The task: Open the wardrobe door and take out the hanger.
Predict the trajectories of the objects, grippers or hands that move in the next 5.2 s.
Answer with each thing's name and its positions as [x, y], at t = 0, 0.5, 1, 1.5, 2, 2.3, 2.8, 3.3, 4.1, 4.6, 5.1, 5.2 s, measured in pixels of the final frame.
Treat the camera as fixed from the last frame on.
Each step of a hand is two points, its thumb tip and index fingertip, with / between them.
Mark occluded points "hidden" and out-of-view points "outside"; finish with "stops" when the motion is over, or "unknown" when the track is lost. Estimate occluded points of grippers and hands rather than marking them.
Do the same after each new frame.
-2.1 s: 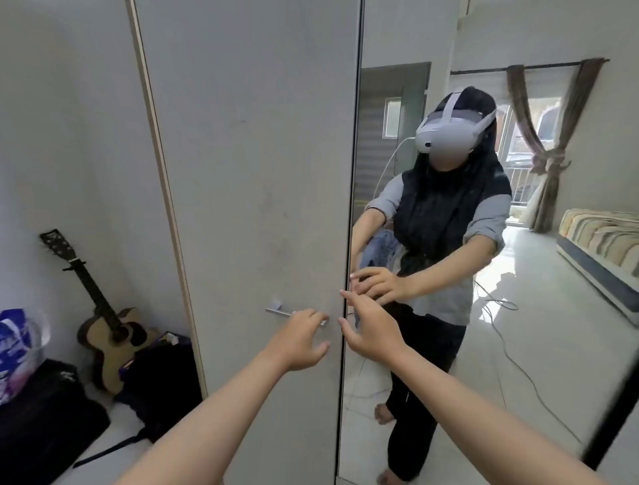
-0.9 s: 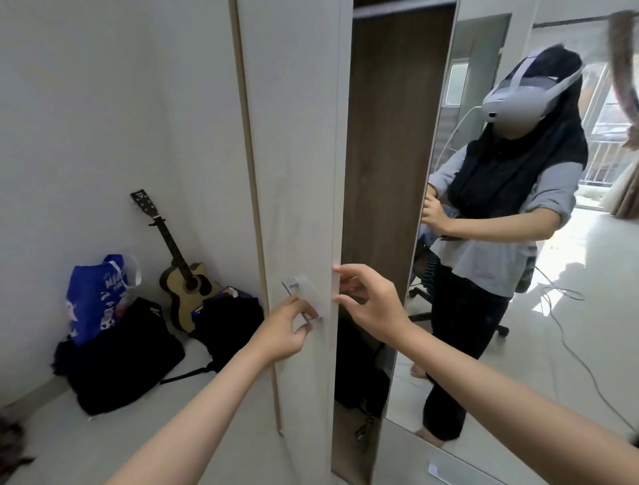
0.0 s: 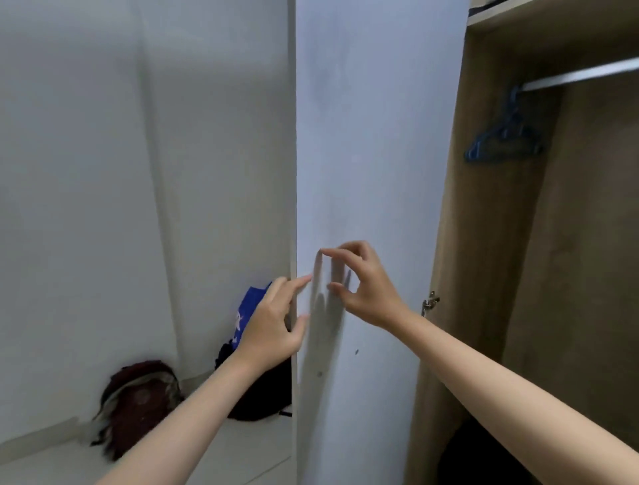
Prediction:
white wardrobe door: [369, 230] [353, 201] [352, 195] [346, 187] [328, 123] stops
blue plastic hanger: [507, 140] [507, 140] [507, 140] [507, 140] [507, 140] [507, 140] [520, 137] [528, 132] [531, 130] [540, 116] [525, 127] [513, 131]
left hand: [307, 314]/[312, 276] [281, 264]/[276, 215] [275, 257]/[271, 211] [341, 235]/[330, 199] [455, 185]/[455, 150] [487, 170]/[491, 138] [483, 156]/[482, 129] [477, 141]/[480, 121] [477, 139]/[482, 126] [473, 133]/[479, 114] [417, 151]/[427, 135] [398, 159]/[406, 140]
right hand: [330, 284]/[324, 249] [299, 261]/[304, 210] [301, 251]/[297, 211] [367, 228]/[366, 200] [485, 171]/[502, 141] [488, 165]/[508, 127] [479, 161]/[484, 129] [479, 148]/[485, 117] [488, 150]/[507, 109] [494, 139]/[517, 96] [455, 155]/[479, 109] [439, 161]/[461, 113]

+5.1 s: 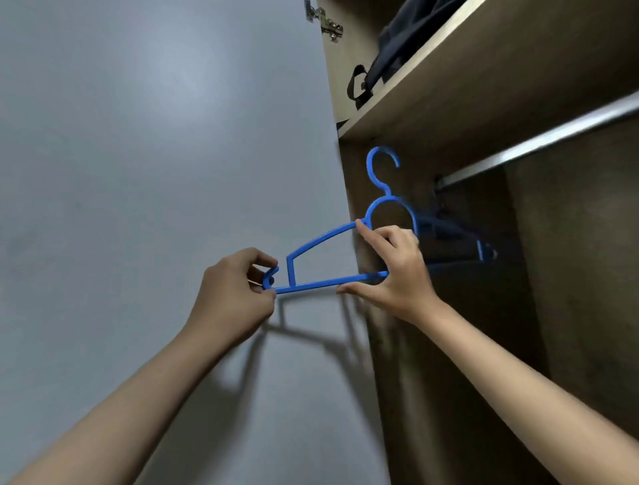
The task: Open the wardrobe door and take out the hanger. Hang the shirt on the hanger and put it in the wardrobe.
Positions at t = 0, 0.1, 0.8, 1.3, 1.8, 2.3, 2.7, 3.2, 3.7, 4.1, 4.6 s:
blue plastic hanger: [384, 245] [348, 259] hidden hidden hidden hidden hidden hidden hidden hidden hidden
left hand: [268, 290]/[279, 267] [218, 315]/[229, 285] unknown
right hand: [338, 284]/[359, 219] [298, 303]/[324, 231] unknown

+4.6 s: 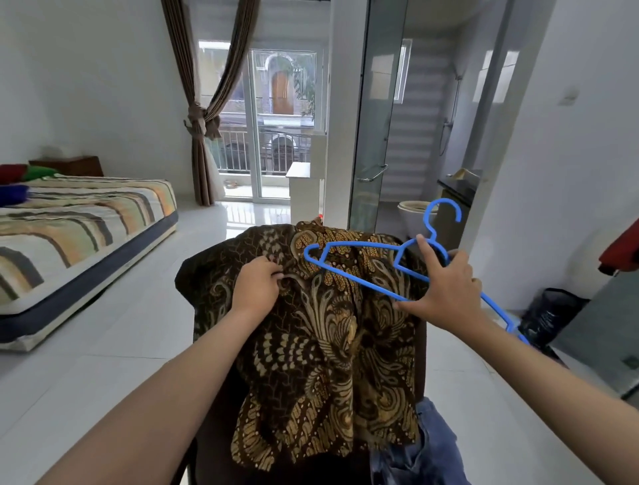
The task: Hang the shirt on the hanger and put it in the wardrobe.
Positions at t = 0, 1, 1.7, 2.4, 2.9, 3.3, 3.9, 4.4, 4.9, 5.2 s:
blue plastic hanger: [421, 270] [430, 261] [404, 262] [426, 256] [405, 253] [375, 229] [406, 128] [433, 167] [420, 196] [425, 207]
brown batik shirt: [315, 335] [337, 321] [318, 344] [338, 316] [327, 330] hidden hidden hidden hidden hidden
left hand: [277, 269]/[279, 263] [285, 260]/[284, 234] [277, 305]/[263, 301] [299, 244]/[282, 241] [268, 258]/[279, 240] [253, 227]/[266, 193] [287, 178]/[313, 131] [298, 142]/[322, 120] [369, 155]/[374, 140] [383, 192]/[386, 145]
right hand: [391, 306]/[421, 235] [399, 297]/[433, 227] [374, 298]/[403, 228] [397, 291]/[427, 223] [377, 287]/[404, 216] [347, 267]/[382, 189] [351, 171]/[431, 75] [376, 219]/[456, 104] [380, 244]/[446, 118] [387, 256]/[444, 129]

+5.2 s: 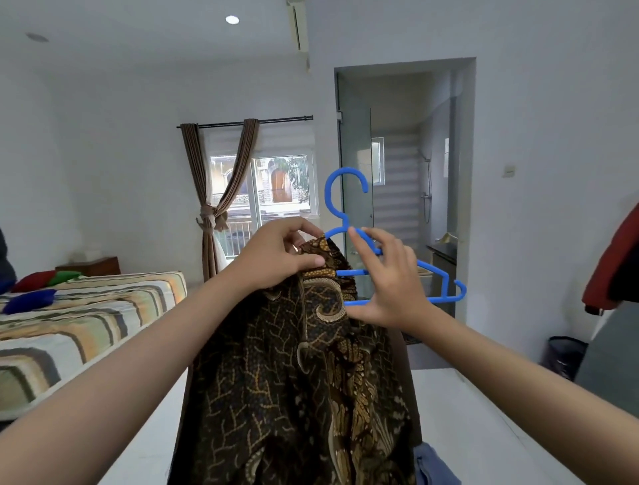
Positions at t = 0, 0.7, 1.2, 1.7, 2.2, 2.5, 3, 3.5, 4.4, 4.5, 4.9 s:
blue plastic hanger: [349, 266] [329, 253] [306, 257] [319, 252] [313, 260] [320, 267] [331, 265] [349, 282] [414, 279] [416, 281] [419, 285]
brown batik shirt: [295, 370] [293, 366] [288, 368] [309, 362] [311, 362] [301, 370] [314, 374] [333, 377] [408, 373] [413, 368] [414, 370]
left hand: [325, 261]/[324, 239] [295, 248]/[301, 226] [275, 250]/[288, 229] [287, 244]/[302, 225] [289, 245]/[302, 225] [300, 244]/[312, 229] [312, 243]/[320, 229] [326, 265]/[341, 238] [305, 298]/[310, 292] [310, 299]/[313, 300] [305, 293]/[313, 301]
right hand: [335, 295]/[354, 227] [349, 333]/[340, 309] [399, 299]/[400, 287] [473, 257]/[429, 269] [461, 289]/[442, 267] [425, 288]/[430, 268] [367, 319]/[367, 294] [368, 257]/[369, 240] [419, 247]/[418, 231] [422, 249]/[422, 232] [427, 246]/[424, 225]

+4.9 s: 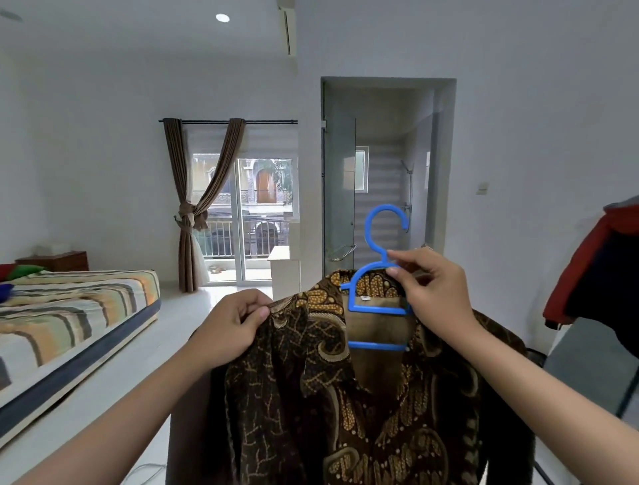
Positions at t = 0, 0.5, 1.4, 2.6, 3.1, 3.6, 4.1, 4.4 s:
blue plastic hanger: [379, 305] [353, 413] hidden hidden hidden hidden hidden hidden
brown batik shirt: [369, 390] outside hidden hidden hidden hidden hidden hidden
left hand: [268, 309]/[276, 318] [216, 362]/[223, 375] unknown
right hand: [389, 267]/[387, 247] [261, 415]/[302, 320] unknown

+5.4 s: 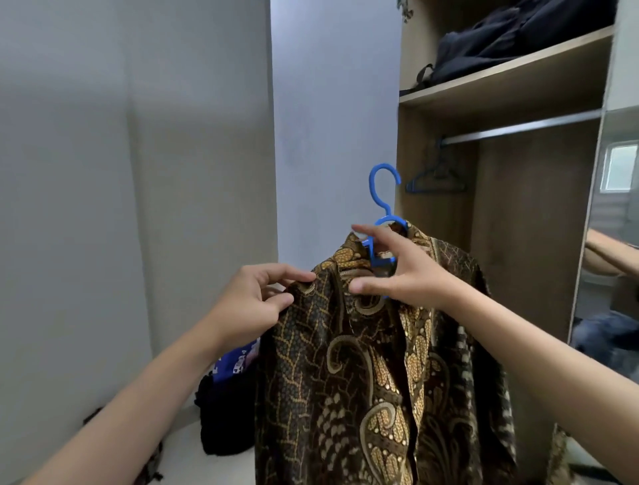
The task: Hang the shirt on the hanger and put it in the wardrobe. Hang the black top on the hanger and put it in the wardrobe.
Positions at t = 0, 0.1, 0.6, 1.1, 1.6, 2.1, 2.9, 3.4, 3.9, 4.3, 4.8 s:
blue plastic hanger: [386, 255] [391, 250] [420, 203] [465, 168] [499, 164] [510, 173] [504, 171] stops
brown batik shirt: [379, 365] [386, 351] [415, 271] [453, 235] [488, 224] [496, 231] [480, 242] [485, 218] stops
left hand: [291, 295]/[320, 280] [301, 288]/[329, 274] [357, 218]/[373, 211] [416, 181]/[429, 175] [449, 177]/[459, 175] [454, 185]/[466, 182] [419, 206]/[423, 197] [414, 195]/[412, 187] [414, 195]/[412, 188] [411, 185]/[413, 178] [406, 175]/[408, 164]
right hand: [349, 282]/[348, 224] [350, 291]/[352, 214] [386, 226]/[389, 185] [438, 188]/[452, 150] [470, 184]/[485, 150] [481, 192]/[495, 157] [446, 178]/[443, 169] [426, 194]/[428, 161] [422, 195]/[426, 170] [421, 190]/[427, 166] [415, 179]/[422, 150]

